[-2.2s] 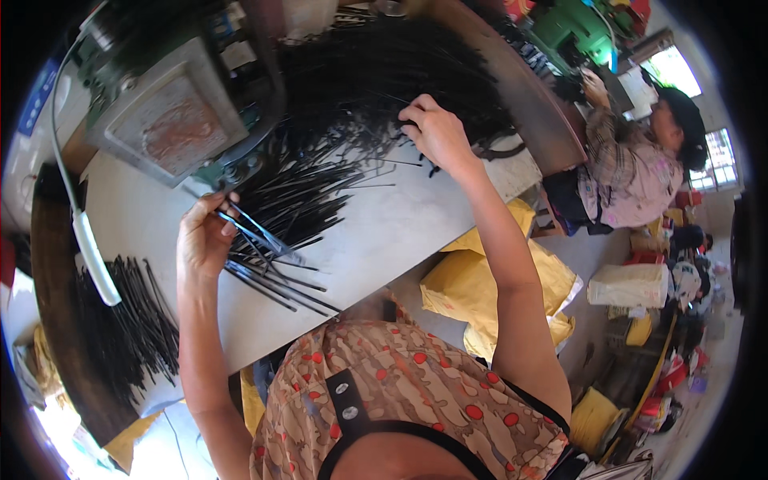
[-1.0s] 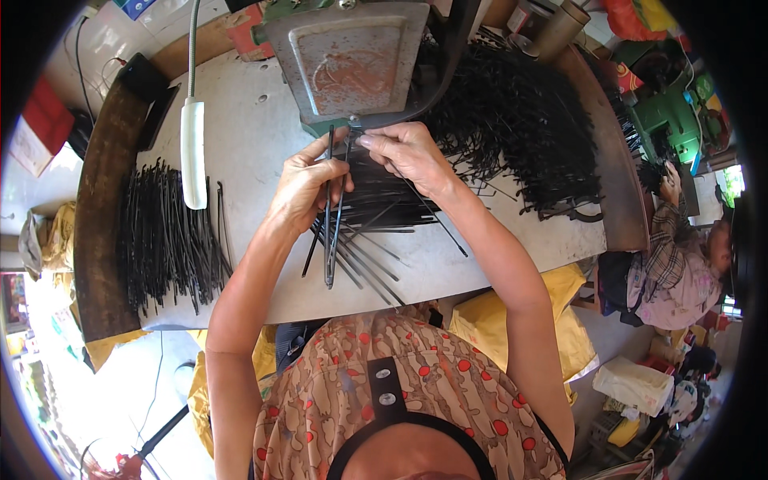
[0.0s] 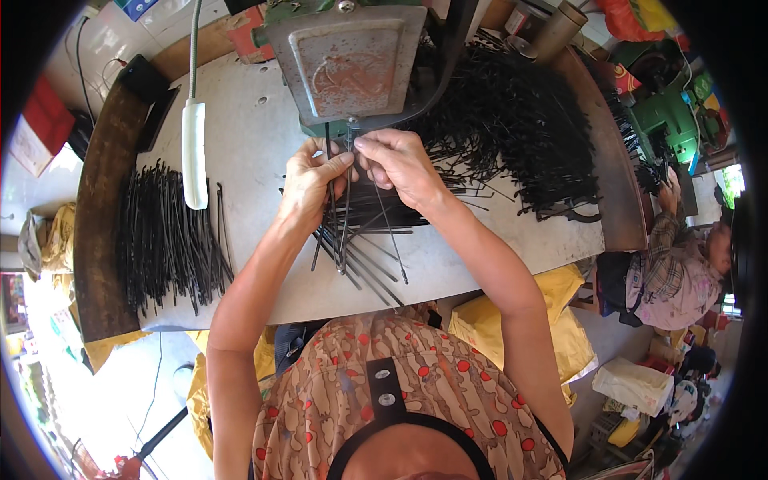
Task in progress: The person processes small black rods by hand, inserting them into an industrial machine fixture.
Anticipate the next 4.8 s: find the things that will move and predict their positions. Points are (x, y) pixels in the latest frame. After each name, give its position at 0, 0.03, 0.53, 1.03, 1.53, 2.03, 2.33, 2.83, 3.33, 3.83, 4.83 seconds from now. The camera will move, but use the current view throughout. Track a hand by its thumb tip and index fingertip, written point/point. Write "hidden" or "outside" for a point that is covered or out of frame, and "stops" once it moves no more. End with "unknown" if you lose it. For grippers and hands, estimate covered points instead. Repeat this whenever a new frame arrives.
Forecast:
folded black rod assembly: (341, 210) (340, 210) (339, 209) (332, 211) (329, 208) (305, 214) (225, 239) (232, 225) stops
thin black rod: (386, 222) (386, 222) (377, 220) (373, 223) (351, 226) (317, 240) hidden hidden hidden hidden hidden
short black channel rod: hidden hidden hidden hidden hidden hidden hidden hidden (347, 155) (333, 149) (333, 149)
small bunch of thin black rods: hidden hidden hidden hidden hidden hidden hidden (470, 156) (385, 148) (367, 144) (368, 138)
left hand: (351, 156)/(336, 152) (350, 155)/(335, 151) (350, 152)/(336, 147) (348, 147)/(333, 144) (346, 148)/(329, 145) (318, 155)/(307, 149) (214, 205)/(204, 189) (372, 218)/(370, 211) (331, 181)/(332, 178) (333, 158)/(335, 147) (330, 156)/(335, 141)
right hand: (360, 144)/(358, 157) (360, 143)/(358, 158) (356, 143)/(355, 158) (356, 142)/(354, 159) (359, 143)/(356, 157) (481, 141)/(475, 142) (492, 175)/(487, 167) (479, 167)/(472, 158) (382, 158)/(375, 147) (363, 148)/(360, 147) (363, 142)/(366, 150)

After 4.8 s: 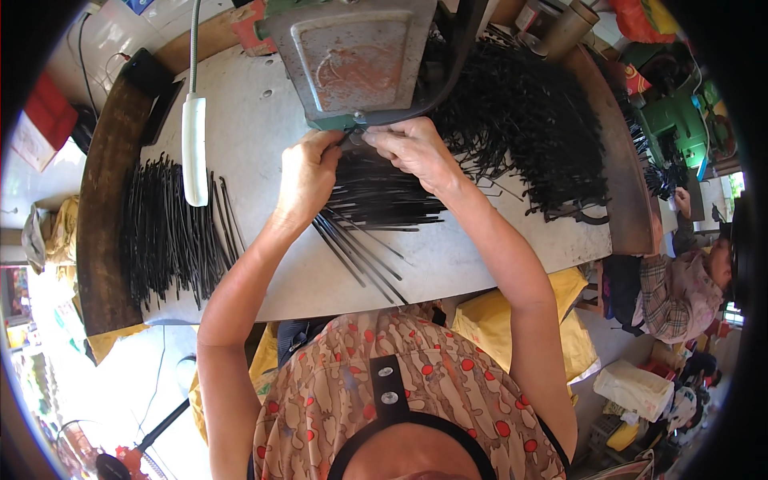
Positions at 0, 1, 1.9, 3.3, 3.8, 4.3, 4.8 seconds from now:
hinged black rod pair: hidden hidden hidden (278, 205) (281, 203) (274, 193) (327, 200)
small bunch of thin black rods: (374, 132) (367, 138) (408, 135) (420, 125) (420, 123) (421, 123) (381, 153)
left hand: (335, 150)/(341, 135) (361, 172)/(360, 164) (276, 211)/(266, 191) (338, 148)/(338, 131) (342, 146)/(341, 129) (334, 148)/(336, 129) (332, 195)/(331, 204)
right hand: (369, 136)/(373, 145) (363, 136)/(359, 148) (406, 133)/(401, 141) (398, 121)/(391, 116) (396, 120)/(389, 113) (396, 120)/(389, 114) (361, 164)/(365, 168)

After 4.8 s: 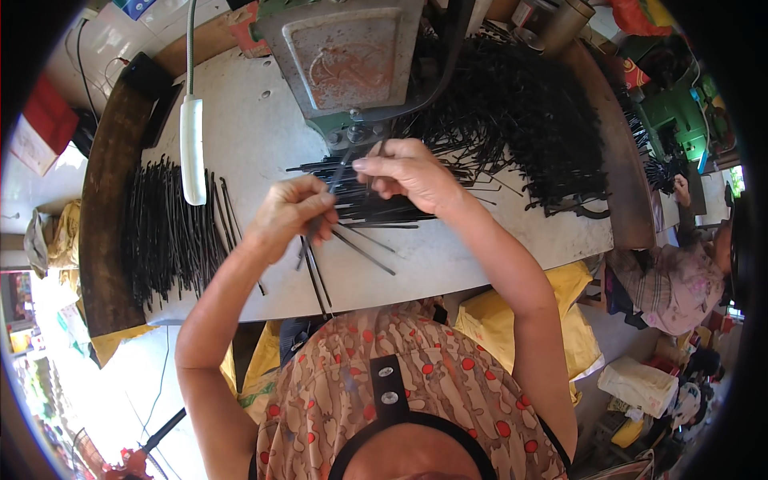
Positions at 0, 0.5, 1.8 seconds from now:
small bunch of thin black rods: (379, 150) (401, 126) (398, 124)
left hand: (331, 193)/(331, 202) (358, 174)/(345, 145) (324, 128)/(336, 133)
right hand: (360, 162)/(364, 166) (403, 115)/(393, 117) (404, 115)/(393, 119)

